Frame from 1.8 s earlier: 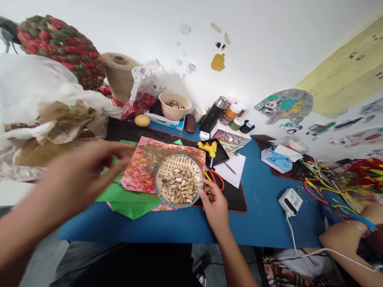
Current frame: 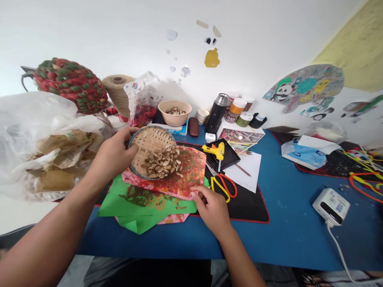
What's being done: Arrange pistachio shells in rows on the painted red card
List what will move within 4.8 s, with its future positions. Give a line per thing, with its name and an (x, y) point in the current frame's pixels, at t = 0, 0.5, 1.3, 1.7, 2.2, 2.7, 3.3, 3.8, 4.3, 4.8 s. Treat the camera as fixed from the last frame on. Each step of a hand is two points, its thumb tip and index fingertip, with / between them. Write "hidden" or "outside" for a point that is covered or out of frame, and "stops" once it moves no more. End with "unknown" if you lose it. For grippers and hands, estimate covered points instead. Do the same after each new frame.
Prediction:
woven basket with blue rim: (151, 153) (151, 152) (141, 151) (140, 152) (124, 151) stops
painted red card: (171, 173) (171, 173) (171, 173) (171, 173) (171, 173) (167, 169) (168, 172) (179, 168) (171, 175) (171, 176)
pile of pistachio shells: (162, 162) (168, 166) (178, 174) stops
left hand: (135, 144)/(140, 131) (133, 144)/(138, 132) (123, 147)/(124, 136) (146, 159)/(148, 148) (137, 167)/(139, 151) (158, 190)/(161, 190) (160, 196)/(164, 195) (160, 197)/(150, 207) (161, 189)/(155, 196) (152, 164)/(151, 168)
right hand: (194, 192)/(188, 191) (194, 192)/(189, 191) (194, 193)/(189, 191) (189, 194)/(186, 197) (191, 196)/(188, 197) (198, 199)/(196, 201) (203, 199)/(200, 204) (202, 201)/(198, 209) (202, 197)/(202, 207) (199, 203)/(204, 194)

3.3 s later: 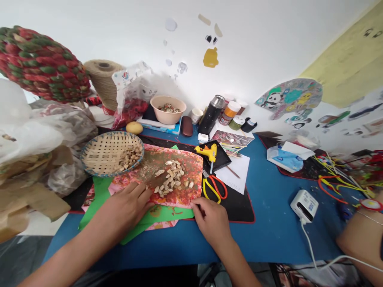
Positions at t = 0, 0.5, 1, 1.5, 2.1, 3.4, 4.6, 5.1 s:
painted red card: (160, 175) (170, 173) (162, 178) stops
left hand: (149, 199)/(153, 197) (149, 200)/(137, 211) (150, 191)/(143, 199) (140, 164)/(139, 168) (160, 177)/(160, 176) (156, 149)/(157, 147) (134, 188)/(134, 180) (148, 185)/(148, 191)
right hand: (194, 201)/(191, 206) (194, 204)/(188, 212) (193, 200)/(192, 209) (189, 204)/(194, 195) (196, 199)/(195, 207) (194, 201)/(190, 204) stops

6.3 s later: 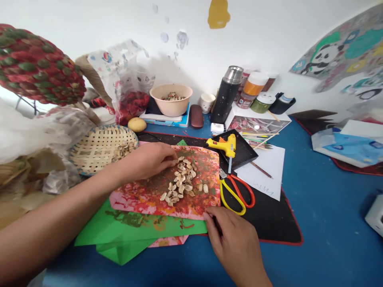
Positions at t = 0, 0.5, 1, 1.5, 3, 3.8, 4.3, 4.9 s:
left hand: (175, 161)/(175, 163) (178, 153)/(179, 155) (178, 152)/(179, 155) (177, 160)/(178, 161) (179, 159)/(177, 160) (172, 166)/(166, 172) (170, 166)/(173, 168) (190, 171)/(192, 172)
right hand: (208, 215)/(205, 216) (208, 215)/(205, 215) (209, 215)/(206, 215) (209, 215)/(205, 214) (207, 216)/(204, 223) (202, 195)/(205, 193) (204, 184)/(203, 191) (191, 168)/(191, 176)

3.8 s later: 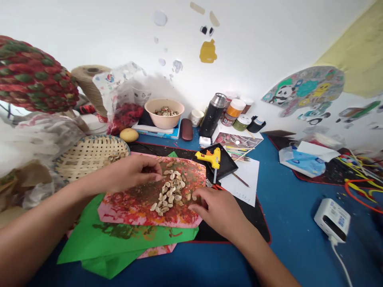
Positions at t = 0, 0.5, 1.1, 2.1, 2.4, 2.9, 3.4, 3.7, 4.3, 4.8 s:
painted red card: (156, 191) (157, 191) (157, 191) (158, 192) (162, 197) (161, 203) stops
left hand: (164, 177)/(157, 183) (161, 177)/(164, 178) (181, 182)/(182, 182) (178, 173)/(178, 174) (178, 175)/(178, 176) (175, 175)/(172, 178) (181, 169)/(181, 169) (168, 176)/(172, 180) (175, 171)/(173, 176) (175, 170)/(175, 171)
right hand: (190, 204)/(193, 202) (192, 194)/(191, 201) (181, 180)/(181, 187) (199, 160)/(197, 161) (200, 158)/(197, 158) (197, 168)/(195, 162) (196, 172)/(194, 170) (195, 173)/(194, 172) (195, 175)/(194, 174) (194, 176)/(194, 176)

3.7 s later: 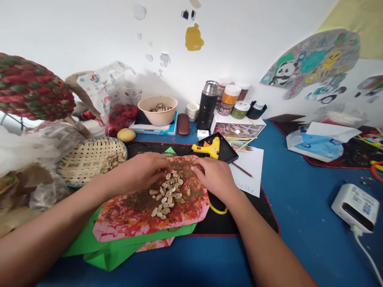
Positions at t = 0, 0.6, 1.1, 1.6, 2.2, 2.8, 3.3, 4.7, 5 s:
left hand: (165, 171)/(170, 175) (172, 166)/(171, 172) (174, 165)/(174, 167) (166, 154)/(166, 156) (168, 165)/(167, 168) (172, 166)/(172, 166) (166, 173)/(169, 175) (177, 170)/(177, 171) (169, 176)/(172, 177)
right hand: (194, 167)/(194, 166) (194, 168)/(194, 168) (193, 169)/(194, 170) (192, 171)/(193, 171) (191, 172)/(192, 171) (190, 173)/(192, 171) stops

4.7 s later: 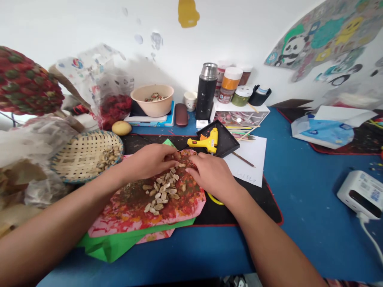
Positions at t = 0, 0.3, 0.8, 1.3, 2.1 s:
left hand: (175, 162)/(175, 163) (168, 168)/(171, 169) (162, 168)/(164, 168) (170, 161)/(172, 163) (173, 166)/(172, 168)

